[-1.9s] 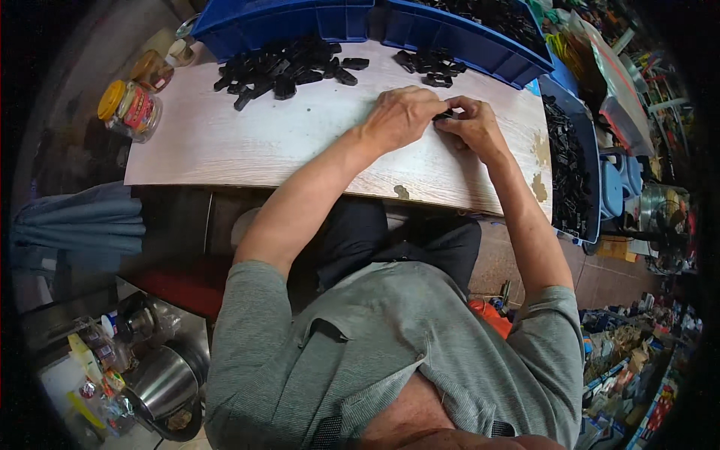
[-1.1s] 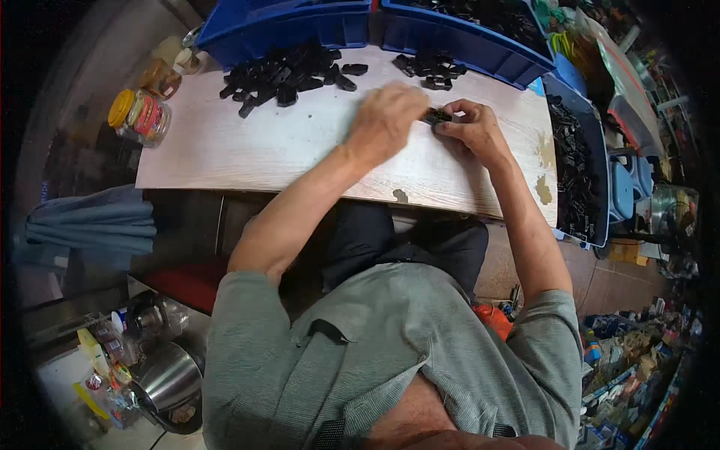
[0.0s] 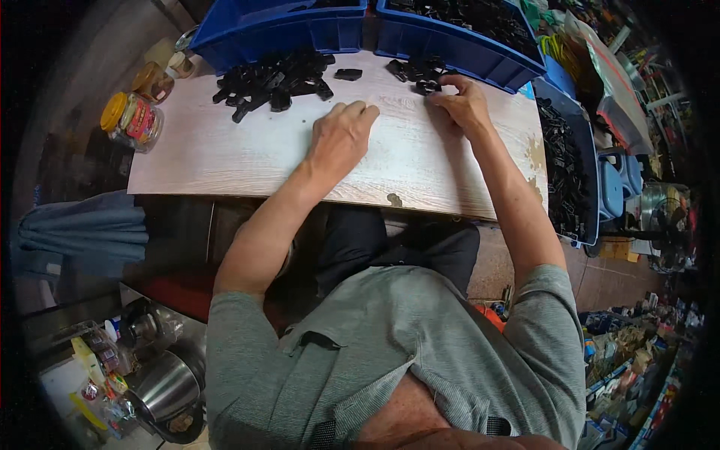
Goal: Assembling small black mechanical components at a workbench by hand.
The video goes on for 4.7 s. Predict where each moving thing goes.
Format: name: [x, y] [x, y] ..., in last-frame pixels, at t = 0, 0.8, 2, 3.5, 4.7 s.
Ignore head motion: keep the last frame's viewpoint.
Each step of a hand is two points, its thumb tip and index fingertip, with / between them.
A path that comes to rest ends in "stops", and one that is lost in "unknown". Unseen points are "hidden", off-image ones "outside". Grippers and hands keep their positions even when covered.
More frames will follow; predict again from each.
black plastic cover piece: [376, 95] [403, 96] hidden hidden hidden
black slotted housing piece: [428, 88] [426, 96] [440, 106] hidden hidden
black plastic cover piece: [349, 74] [349, 74] [349, 74] [391, 103] [427, 108]
black slotted housing piece: hidden hidden hidden [448, 79] [436, 114]
left hand: [364, 122]/[369, 112] [394, 101]/[395, 87] [416, 113]/[431, 103] [381, 108]/[385, 99] [416, 108]/[424, 99]
right hand: [431, 94]/[441, 81] [427, 99]/[432, 81] [422, 115]/[428, 103] [449, 75]/[459, 84] [434, 115]/[437, 111]

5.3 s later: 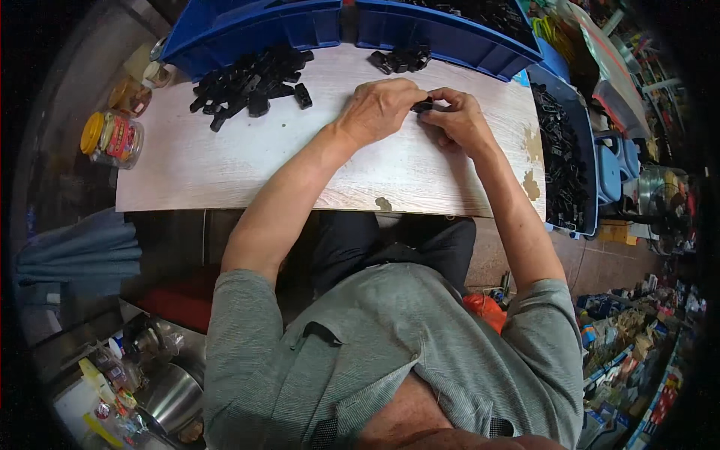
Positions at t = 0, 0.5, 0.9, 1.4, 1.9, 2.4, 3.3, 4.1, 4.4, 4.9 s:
black slotted housing piece: [424, 107] [427, 108] [474, 79] hidden hidden hidden hidden hidden hidden hidden
black plastic cover piece: [303, 96] [303, 96] [304, 92] [320, 97] [336, 104] [330, 104] [369, 101] hidden hidden hidden
black slotted housing piece: [380, 62] [380, 62] [380, 62] [380, 62] [375, 61] [374, 91] [375, 104] [373, 109] [372, 112] [464, 77]
black plastic cover piece: [218, 119] [218, 119] [218, 119] [218, 119] [218, 119] [218, 119] [218, 119] [218, 119] [218, 119] [236, 120]
left hand: [409, 102]/[424, 93] [405, 115]/[415, 107] [310, 106]/[312, 94] [324, 119]/[332, 96] [332, 116]/[331, 98] [330, 111]/[327, 96] [364, 111]/[368, 98] [361, 115]/[371, 101] [356, 120]/[365, 110] [224, 123]/[223, 111]
right hand: [422, 112]/[424, 101] [420, 117]/[423, 105] [477, 90]/[480, 89] [418, 72]/[425, 64] [384, 68]/[392, 60] [390, 92]/[395, 88] [374, 115]/[378, 98] [370, 120]/[374, 107] [366, 122]/[370, 110] [467, 85]/[471, 88]

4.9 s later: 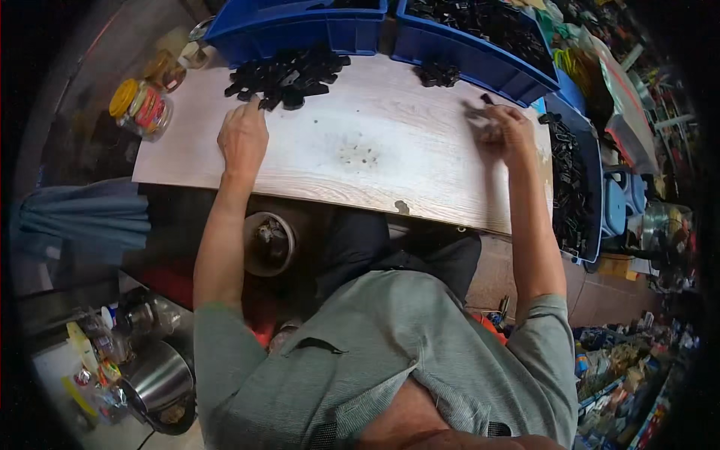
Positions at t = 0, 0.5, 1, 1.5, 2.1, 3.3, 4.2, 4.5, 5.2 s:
black plastic cover piece: [271, 111] [290, 115] [311, 121] [354, 130] [425, 119] hidden hidden hidden hidden
black slotted housing piece: hidden hidden [459, 87] [452, 90] [429, 125] [438, 127] [501, 122] [539, 138] hidden
left hand: [256, 112]/[257, 100] [276, 109]/[274, 107] [304, 129]/[304, 113] [351, 136]/[347, 118] [412, 119]/[420, 110] [416, 132]/[433, 120] [271, 113]/[283, 93] [277, 114]/[287, 98] [305, 119]/[303, 107]
right hand: [488, 107]/[492, 110] [462, 80]/[473, 82] [465, 83]/[468, 89] [446, 98]/[457, 88] [428, 134]/[432, 125] [426, 135]/[428, 125] [502, 127]/[507, 130] [539, 132]/[549, 135] [552, 131]/[560, 132]

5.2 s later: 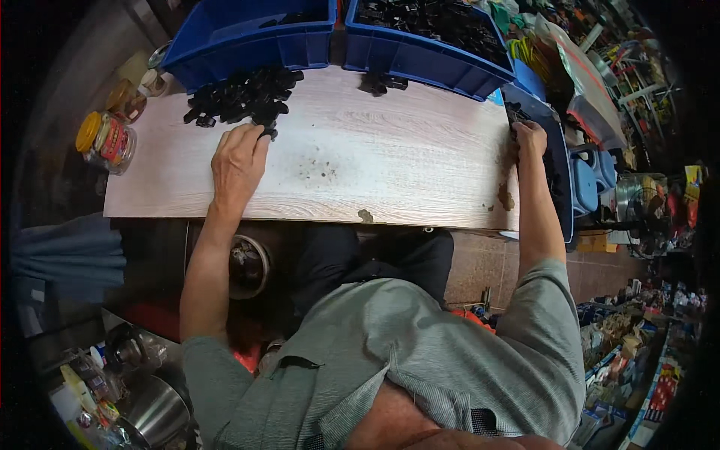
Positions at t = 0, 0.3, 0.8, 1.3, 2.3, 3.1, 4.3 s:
black plastic cover piece: [269, 134] [287, 132] [309, 132] [330, 133] hidden [378, 124] hidden
black slotted housing piece: [396, 83] [396, 83] [394, 83] [383, 112] [383, 120] [382, 124] [473, 106]
left hand: [263, 139]/[260, 127] [284, 140]/[279, 134] [303, 142]/[300, 140] [326, 140]/[324, 130] [376, 123]/[384, 111] [370, 123]/[378, 113] [272, 138]/[276, 126]
right hand: [513, 121]/[520, 121] [474, 99]/[483, 98] [394, 87]/[404, 77] [390, 127]/[396, 121] [385, 126]/[384, 110] [382, 134]/[384, 120] [480, 99]/[481, 104]

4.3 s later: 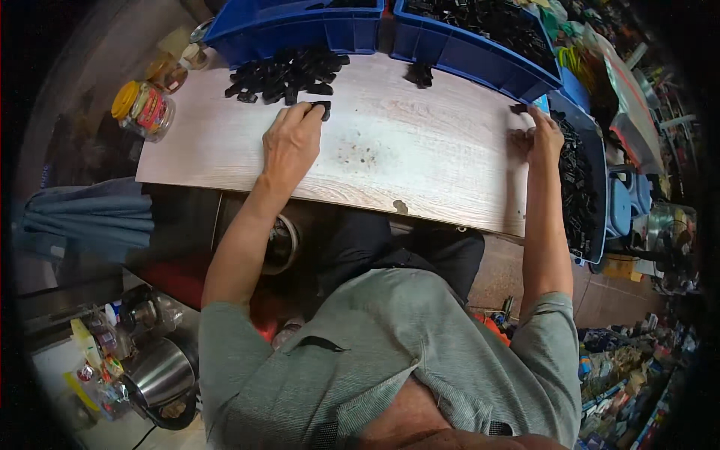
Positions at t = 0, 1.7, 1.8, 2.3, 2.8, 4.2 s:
black plastic cover piece: [321, 107] [366, 110] [363, 106] [405, 109] [410, 120] [416, 122]
black slotted housing piece: hidden [428, 104] [427, 106] [417, 113] [421, 120] [421, 124]
left hand: [314, 119]/[319, 107] [349, 115]/[348, 114] [349, 111]/[343, 114] [397, 114]/[401, 104] [403, 121]/[409, 108] [382, 116]/[383, 97]
right hand: [526, 103]/[526, 109] [432, 113]/[434, 118] [432, 115]/[432, 120] [414, 125]/[420, 128] [401, 132]/[407, 127] [414, 133]/[421, 125]

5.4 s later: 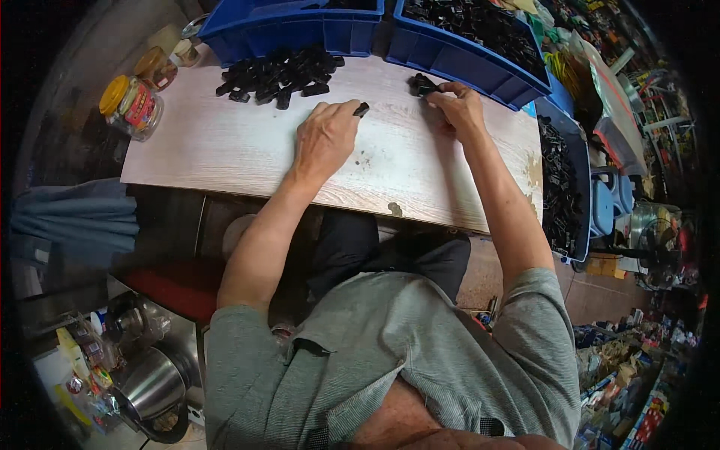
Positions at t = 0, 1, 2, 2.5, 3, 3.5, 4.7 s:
black plastic cover piece: [361, 109] [401, 112] [417, 131] hidden hidden hidden hidden
black slotted housing piece: [430, 89] [420, 118] [425, 130] [421, 130] [490, 111] hidden hidden
black plastic cover piece: [316, 89] [316, 89] [316, 89] [316, 89] [333, 95] [326, 101] [369, 111]
black slotted housing piece: hidden hidden hidden hidden [375, 111] [384, 110] [402, 115]
left hand: [352, 118]/[354, 104] [399, 115]/[406, 104] [407, 126]/[420, 120] [403, 127]/[413, 116] [324, 95]/[327, 88] [368, 108]/[371, 98] [361, 116]/[367, 101]
right hand: [430, 95]/[436, 90] [426, 130]/[430, 121] [422, 138]/[426, 127] [420, 141]/[424, 130] [496, 121]/[494, 121] [416, 112]/[424, 121] [406, 119]/[410, 114]

